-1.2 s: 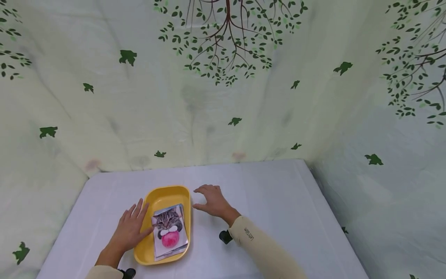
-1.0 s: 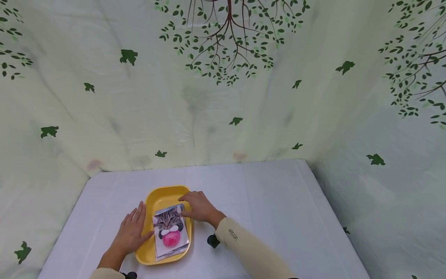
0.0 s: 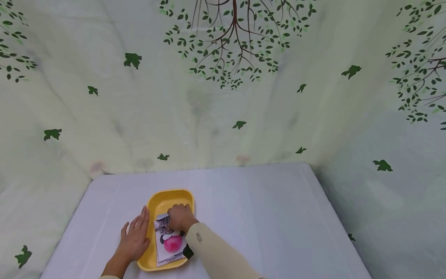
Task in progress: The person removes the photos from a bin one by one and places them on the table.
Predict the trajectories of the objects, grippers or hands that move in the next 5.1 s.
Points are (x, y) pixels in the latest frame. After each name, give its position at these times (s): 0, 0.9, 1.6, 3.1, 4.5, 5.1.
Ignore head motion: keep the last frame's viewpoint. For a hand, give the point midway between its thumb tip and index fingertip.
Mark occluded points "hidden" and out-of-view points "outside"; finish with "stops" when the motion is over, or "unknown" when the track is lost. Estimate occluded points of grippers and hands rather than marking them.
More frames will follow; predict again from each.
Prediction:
photo of tabby cat with pink bubble: (171, 238) (169, 244) (169, 237) (199, 196) (213, 212) (213, 212)
right hand: (163, 221) (160, 220) (159, 217) (199, 178) (202, 190) (162, 212)

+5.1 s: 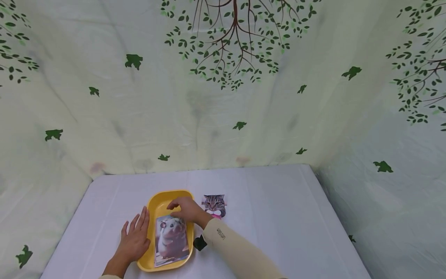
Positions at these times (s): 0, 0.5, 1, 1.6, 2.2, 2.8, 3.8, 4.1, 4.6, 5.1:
photo of white hamster: (172, 239) (172, 239) (169, 241) (169, 242) (168, 245) (171, 237) (223, 198) (239, 201) (244, 210) (243, 211)
right hand: (163, 213) (156, 223) (158, 223) (157, 224) (156, 228) (159, 215) (217, 179) (231, 183) (235, 193) (235, 194)

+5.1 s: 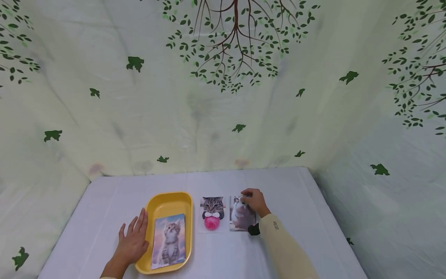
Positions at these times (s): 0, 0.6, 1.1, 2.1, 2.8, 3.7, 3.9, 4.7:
right hand: (234, 196) (201, 195) (162, 218) (157, 225) (156, 223) (156, 223) (157, 223) (164, 207)

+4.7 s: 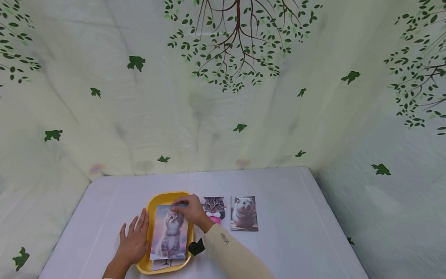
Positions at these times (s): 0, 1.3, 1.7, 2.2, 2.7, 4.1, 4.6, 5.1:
photo of kitten against pastel sky: (169, 232) (253, 201) (277, 206) (275, 212) stops
photo of cartoon cat with wine glass: (167, 263) (167, 263) (167, 263) (167, 263) (167, 263) (167, 263) (171, 241) (170, 242)
right hand: (166, 207) (250, 181) (268, 186) (267, 194) (265, 188) (159, 225) (158, 231) (159, 229)

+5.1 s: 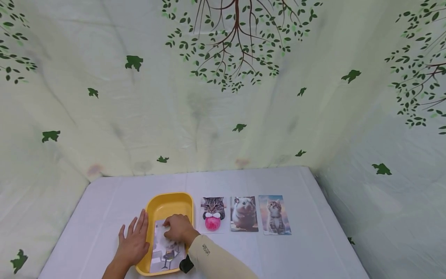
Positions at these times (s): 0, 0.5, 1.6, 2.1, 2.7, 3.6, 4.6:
photo of cartoon cat with wine glass: (168, 246) (168, 248) (169, 246) (171, 241) (178, 220) (266, 201) (303, 215)
right hand: (158, 230) (157, 228) (157, 227) (161, 221) (176, 199) (264, 183) (298, 197)

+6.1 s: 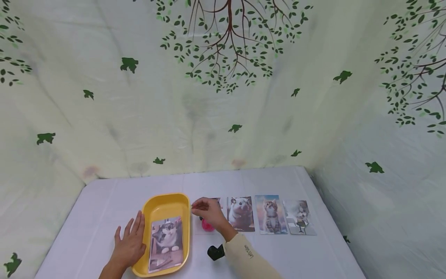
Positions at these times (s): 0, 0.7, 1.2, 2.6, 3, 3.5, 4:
photo of gray and white cat at desk: (167, 244) (167, 244) (166, 246) (164, 249) (164, 246) (170, 228) (193, 217)
right hand: (185, 208) (158, 225) (155, 230) (152, 231) (154, 226) (166, 208) (190, 198)

